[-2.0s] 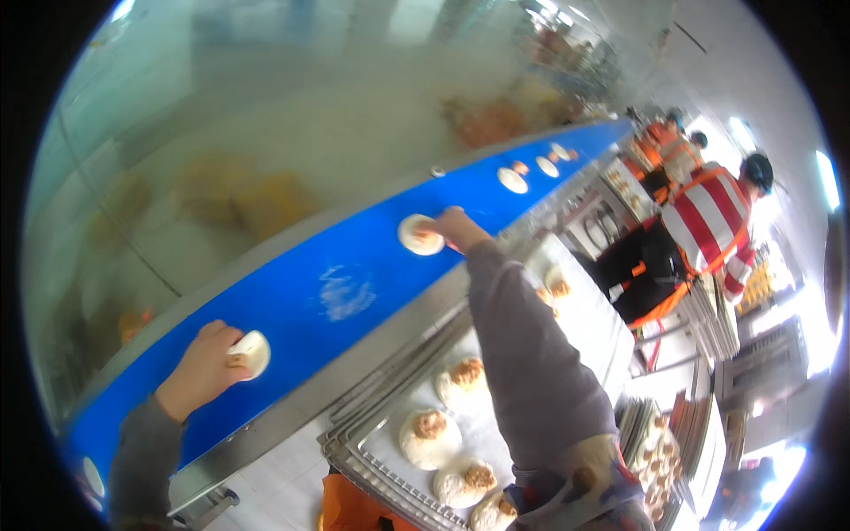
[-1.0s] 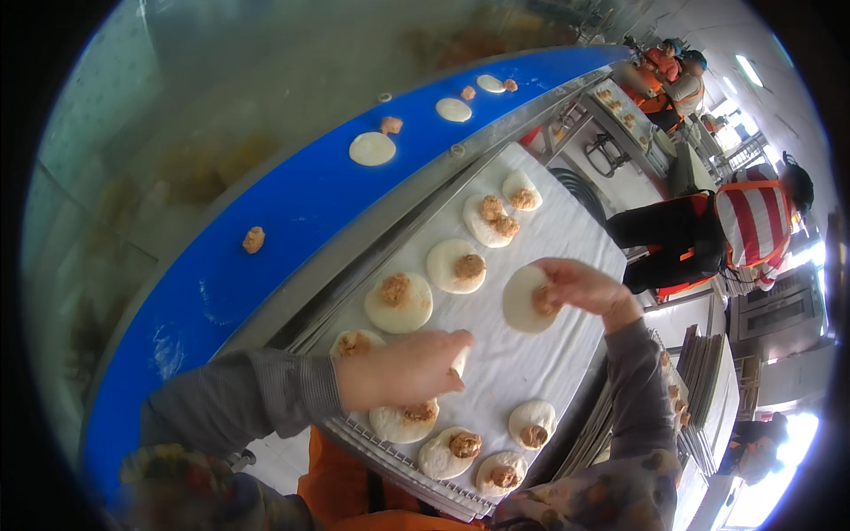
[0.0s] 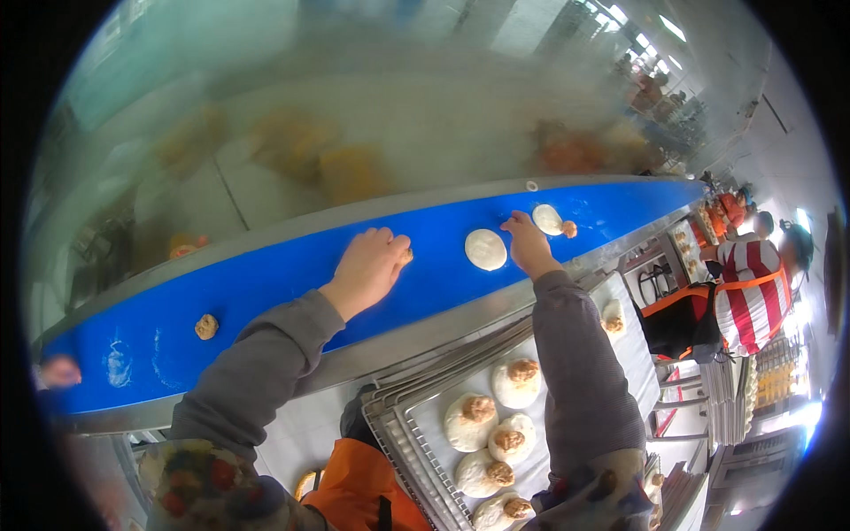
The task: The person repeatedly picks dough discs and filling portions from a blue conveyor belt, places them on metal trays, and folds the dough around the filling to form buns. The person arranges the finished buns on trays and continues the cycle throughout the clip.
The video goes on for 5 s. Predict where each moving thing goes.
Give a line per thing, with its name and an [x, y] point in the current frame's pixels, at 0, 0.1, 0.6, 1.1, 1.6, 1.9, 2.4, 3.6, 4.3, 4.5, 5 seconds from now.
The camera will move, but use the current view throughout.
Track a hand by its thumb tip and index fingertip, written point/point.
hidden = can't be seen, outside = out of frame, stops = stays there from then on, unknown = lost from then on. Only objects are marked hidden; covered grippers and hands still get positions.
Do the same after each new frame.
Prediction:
dough disc with filling: [398, 255] [381, 262] [251, 312] [174, 337] [178, 385] [515, 466] [555, 434] [552, 447] stops
dough disc with filling: [486, 250] [486, 250] [385, 276] [287, 303] [571, 402] [590, 394] [580, 381] [595, 393] stops
left hand: [396, 269]/[402, 251] [376, 271]/[378, 256] [250, 313]/[243, 294] [173, 337]/[173, 311] [184, 391]/[184, 358] [509, 488]/[526, 451] [542, 456]/[557, 431] outside/[581, 525] outside/[591, 527] outside outside
right hand: [507, 233]/[502, 221] [504, 230]/[499, 226] [400, 271]/[395, 244] [285, 307]/[285, 281] [585, 404]/[579, 381] [604, 389]/[597, 379] [579, 378]/[587, 359] outside outside outside outside

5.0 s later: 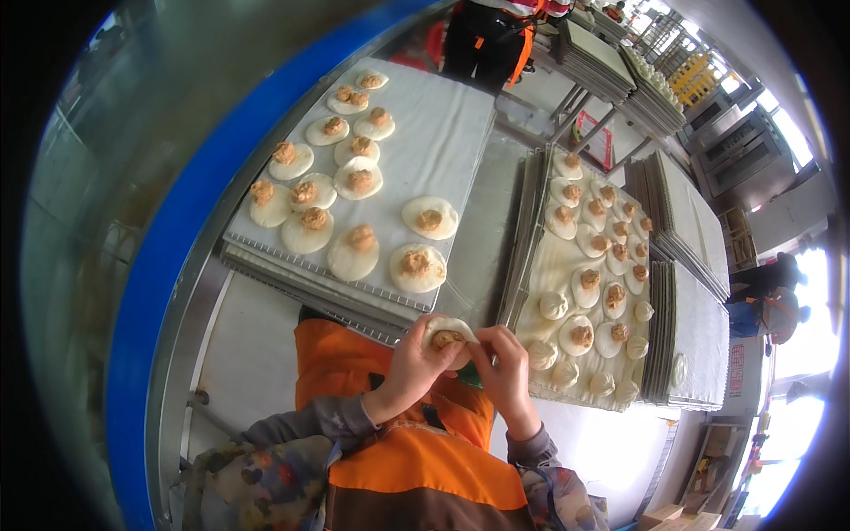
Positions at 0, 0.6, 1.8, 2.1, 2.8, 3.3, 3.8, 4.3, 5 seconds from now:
dough disc with filling: [449, 337] [448, 357] [446, 356] [450, 363] [460, 357] [458, 355] [474, 359] [478, 366] [476, 372]
left hand: [458, 342]/[451, 322] [448, 362]/[453, 348] [445, 360]/[457, 341] [441, 367]/[460, 349] [448, 360]/[466, 343] [454, 332]/[467, 342] [466, 347]/[473, 345] [478, 346]/[479, 354] [454, 321]/[469, 372]
right hand: [473, 347]/[476, 339] [465, 362]/[464, 349] [464, 366]/[468, 352] [461, 379]/[459, 359] [464, 377]/[466, 353] [467, 374]/[469, 354] [471, 374]/[477, 361] [484, 381]/[485, 369] [474, 397]/[479, 371]

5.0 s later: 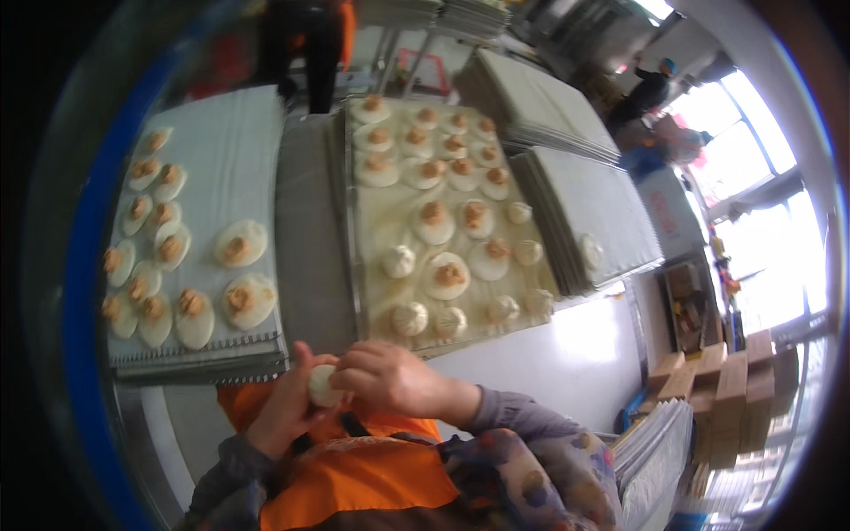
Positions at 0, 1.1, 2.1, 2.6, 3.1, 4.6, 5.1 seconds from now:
dough disc with filling: hidden [122, 97] [122, 97] [91, 226] [61, 299] [96, 410] [79, 342]
dough disc with filling: hidden [105, 117] [105, 117] [105, 117] [105, 117] [65, 317] [162, 112]
dough disc with filling: [325, 385] [394, 202] hidden hidden hidden hidden hidden
left hand: [293, 339]/[345, 375] [356, 263]/[365, 250] [77, 223]/[84, 223] [104, 196]/[100, 195] [88, 287]/[83, 283] [118, 432]/[118, 412] [100, 371]/[103, 347]
right hand: [353, 401]/[336, 378] [393, 225]/[388, 190] [251, 199]/[244, 181] [223, 188]/[215, 172] [142, 153]/[138, 147] [68, 322]/[70, 310] [172, 95]/[171, 99]

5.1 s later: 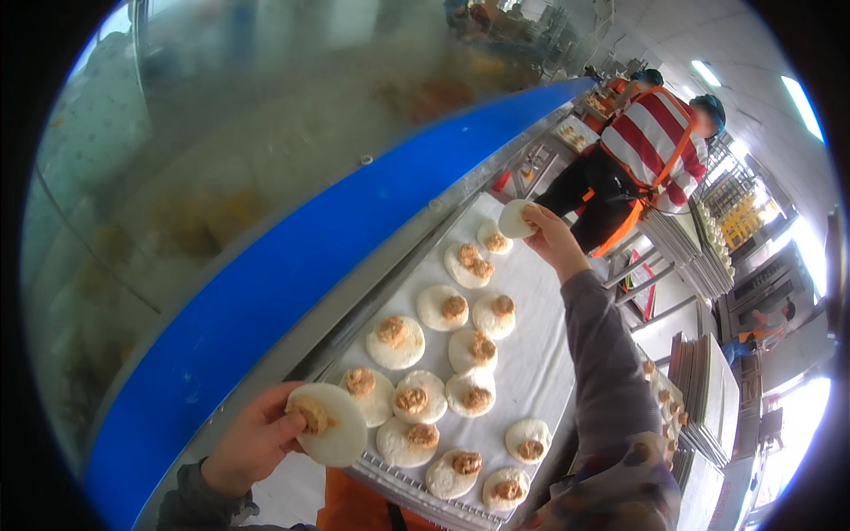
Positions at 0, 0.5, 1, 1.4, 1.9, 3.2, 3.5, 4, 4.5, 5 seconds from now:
dough disc with filling: [327, 423] [312, 404] [318, 414] [315, 427] [317, 431] [281, 453] [280, 455] [280, 465] [293, 469] [325, 476]
dough disc with filling: [518, 219] [488, 213] stops
left hand: [297, 426]/[310, 394] [289, 418]/[295, 390] [295, 426]/[303, 400] [296, 435]/[304, 408] [299, 439]/[309, 414] [268, 458]/[274, 433] [268, 460]/[276, 434] [267, 468]/[277, 443] [280, 470]/[290, 444] [307, 473]/[318, 449]
right hand: [528, 206]/[520, 204] [494, 204]/[494, 205] [493, 234]/[507, 238] [499, 227]/[500, 222] [486, 235]/[498, 219] [456, 259]/[462, 247] [468, 291]/[477, 285] [450, 313]/[458, 285] [446, 363]/[443, 341] [483, 383]/[496, 369]

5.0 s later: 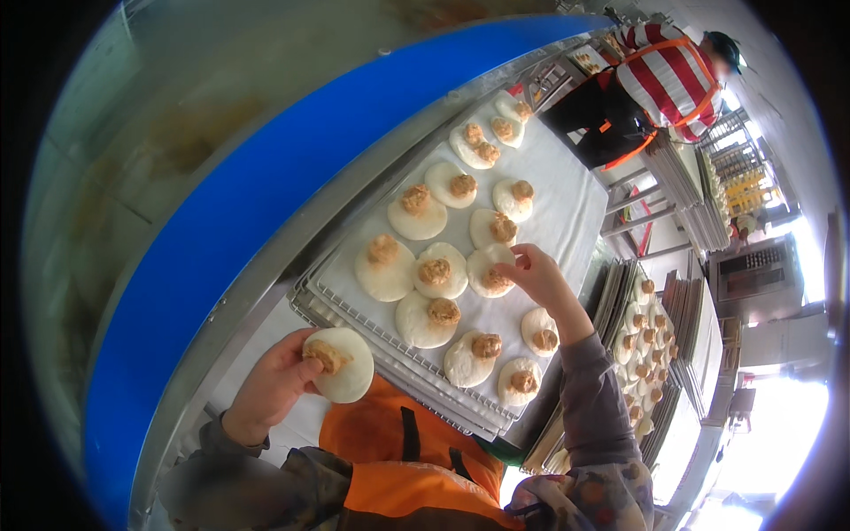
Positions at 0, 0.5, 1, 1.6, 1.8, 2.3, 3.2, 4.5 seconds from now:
dough disc with filling: [493, 230] [493, 230] [489, 233] [475, 250] stops
dough disc with filling: [491, 271] [497, 308] stops
dough disc with filling: [513, 199] [513, 199] [513, 199] [513, 199] [506, 200] [504, 200] [556, 294] [557, 293]
dough disc with filling: [339, 364] [352, 369] [369, 366] [439, 301] [492, 283] [513, 274] [525, 271] [525, 271]
left hand: [317, 364]/[329, 336] [335, 366]/[345, 336] [354, 364]/[362, 334] [432, 303]/[435, 268] [500, 283]/[499, 256] [520, 269]/[520, 253] [459, 375]/[481, 346] [540, 441]/[563, 429]
right hand: [498, 270]/[510, 258] [492, 307]/[498, 289] [493, 224]/[509, 231] [496, 230]/[508, 229] [515, 192]/[525, 203] [495, 195]/[508, 194] [551, 303]/[568, 293] [641, 472]/[649, 463]

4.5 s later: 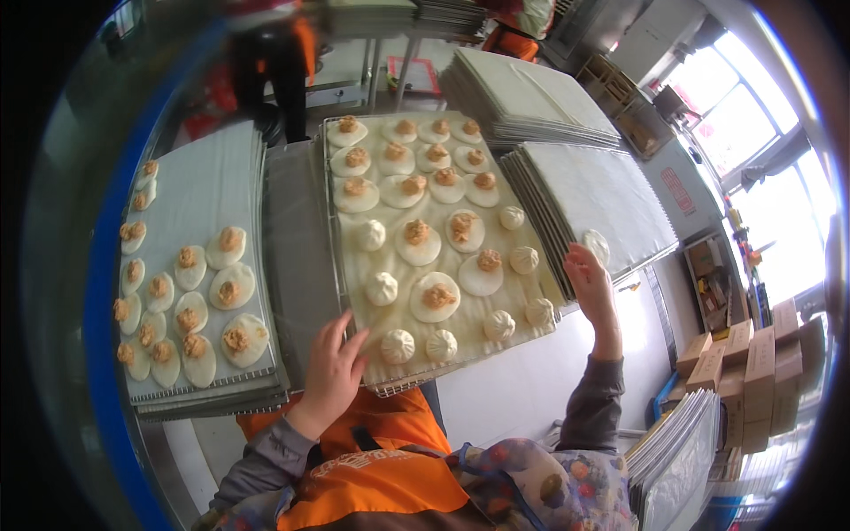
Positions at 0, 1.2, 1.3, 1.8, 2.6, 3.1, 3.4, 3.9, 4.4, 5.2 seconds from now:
dough disc with filling: [371, 235] [371, 235] [371, 235] [371, 235] [366, 236] [352, 236] stops
dough disc with filling: [417, 240] [417, 240] [417, 240] [417, 240] [417, 240] [417, 240] [419, 245] [314, 350] [300, 408] [318, 430]
pleated white bun: [397, 346] [398, 351] [397, 352] [377, 361] stops
left hand: [364, 357]/[362, 329] [362, 327]/[347, 303] [366, 327]/[351, 300] [358, 349]/[349, 324] [363, 371]/[360, 350] [358, 378]/[354, 356] [359, 379]/[354, 357] [313, 338]/[342, 316] [330, 401]/[325, 384] [346, 418]/[348, 406]
right hand: [559, 266]/[563, 246] [412, 365]/[389, 330] [410, 369]/[386, 338] [394, 340]/[384, 296] [378, 251]/[365, 229] [415, 220]/[425, 209] [419, 247]/[431, 224] [351, 333]/[343, 300] [340, 391]/[340, 387] [350, 417]/[333, 403]

